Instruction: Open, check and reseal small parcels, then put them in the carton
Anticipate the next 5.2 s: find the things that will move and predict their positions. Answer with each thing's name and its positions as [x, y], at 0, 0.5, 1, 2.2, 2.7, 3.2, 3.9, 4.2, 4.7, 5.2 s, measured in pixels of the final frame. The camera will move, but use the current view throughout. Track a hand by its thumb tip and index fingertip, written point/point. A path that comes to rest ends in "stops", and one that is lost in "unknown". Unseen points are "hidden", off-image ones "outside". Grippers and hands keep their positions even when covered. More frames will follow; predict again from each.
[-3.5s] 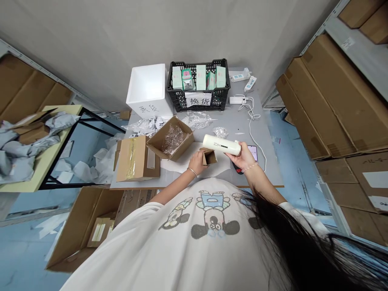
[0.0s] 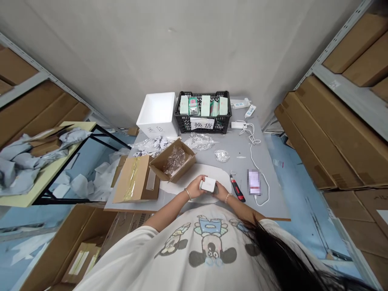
small green product box: [209, 184] [210, 143] [214, 98] [216, 105] stops
cardboard box with white labels: [173, 161] [173, 161] [172, 161] [201, 175] [213, 180] [212, 181] [208, 178] [207, 176] [206, 164] [205, 163]
left hand: [207, 193]/[204, 183] [199, 151]/[197, 147] [191, 163]/[192, 165] [178, 181]/[177, 187] [186, 177]/[184, 175] [198, 161]/[197, 167] [195, 163]/[191, 163] [195, 167]/[187, 162] [194, 167]/[189, 164] [196, 164]/[190, 163]

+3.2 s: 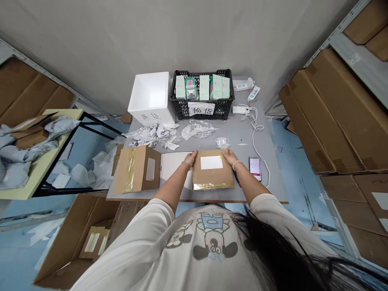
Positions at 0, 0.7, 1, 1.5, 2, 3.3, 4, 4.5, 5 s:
cardboard box with white labels: [213, 169] [209, 167] [208, 166] [207, 153] [206, 152] [205, 154] [204, 158] stops
left hand: [198, 149]/[197, 155] [196, 153]/[191, 152] [196, 157]/[187, 152] [194, 157]/[189, 153] [197, 153]/[190, 152] [206, 159]/[210, 143] [206, 155]/[208, 146] [202, 154]/[205, 147] [196, 147]/[200, 146]

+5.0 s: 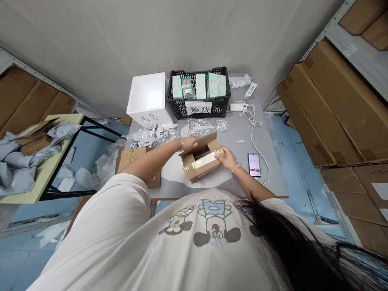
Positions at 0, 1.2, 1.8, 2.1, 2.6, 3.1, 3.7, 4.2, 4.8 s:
cardboard box with white labels: [203, 158] [201, 159] [203, 159] [203, 157] [203, 159] [200, 159] [206, 171] [200, 157] [153, 175]
clear bubble wrap: hidden [207, 165] [207, 165] [207, 165] [206, 166] [205, 176] [203, 193] stops
left hand: [194, 146]/[198, 144] [201, 165]/[200, 167] [183, 182]/[167, 160] [188, 177]/[180, 150] [187, 177]/[183, 156] [182, 158]/[170, 147] [188, 169]/[182, 168] [180, 175]/[180, 172] [152, 207]/[152, 202]
right hand: [215, 156]/[218, 150] [214, 160]/[209, 160] [230, 163]/[226, 149] [226, 166]/[234, 144] [219, 169]/[218, 153] [221, 164]/[222, 160] [219, 163]/[222, 162] [229, 150]/[225, 154] [176, 180]/[176, 176]

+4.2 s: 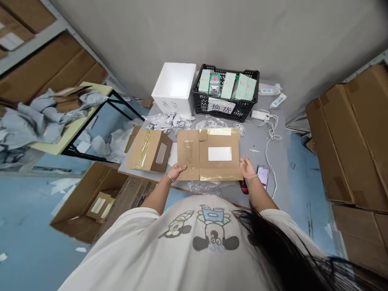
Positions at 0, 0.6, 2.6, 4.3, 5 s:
cardboard box with white labels: [210, 154] [164, 160] [104, 140] hidden hidden
yellow-taped cardboard parcel: [149, 150] hidden [144, 153] [218, 151] [217, 154]
left hand: [187, 167]/[187, 164] [157, 189]/[157, 184] [116, 146]/[118, 145] [221, 161]/[209, 146] [189, 183]/[190, 181]
right hand: [241, 156]/[235, 159] [184, 171]/[185, 166] [128, 132]/[131, 131] [225, 159]/[224, 155] [225, 160]/[223, 158]

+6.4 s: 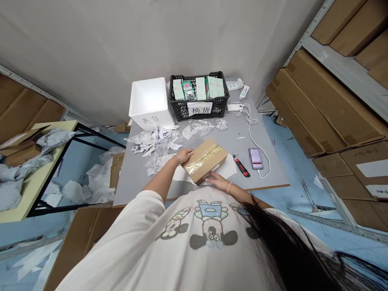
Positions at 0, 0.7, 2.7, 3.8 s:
left hand: [196, 154]/[195, 152] [192, 167]/[189, 164] [196, 161]/[197, 161] [188, 163]/[188, 165]
right hand: [206, 180]/[205, 175] [223, 159]/[223, 154] [238, 165]/[236, 154] [231, 166]/[229, 168]

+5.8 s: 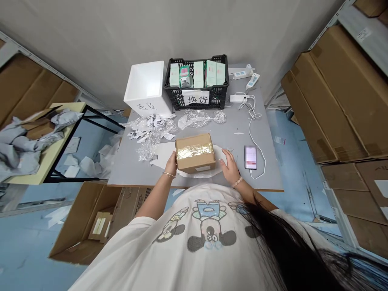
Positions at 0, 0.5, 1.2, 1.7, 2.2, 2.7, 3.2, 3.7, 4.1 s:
yellow-taped cardboard parcel: [195, 152] [193, 151] [196, 155] [197, 156] [207, 156] [209, 155] [209, 155] [210, 156] hidden
red and black utility knife: [235, 166] [235, 166] [235, 166] [230, 159] [243, 155] [245, 156] [242, 163] [243, 160] [245, 164]
left hand: [177, 152]/[183, 152] [173, 155]/[176, 152] [180, 161]/[180, 161] [181, 153]/[172, 146] [191, 152]/[190, 153] [194, 152]/[190, 151] [224, 171]/[223, 146] [221, 174]/[226, 145] unknown
right hand: [219, 161]/[219, 150] [206, 169]/[205, 155] [210, 170]/[205, 161] [231, 166]/[233, 158] [241, 164]/[245, 161] [242, 162]/[247, 159] [238, 153]/[235, 156] [234, 154]/[233, 158] [237, 162]/[238, 167]

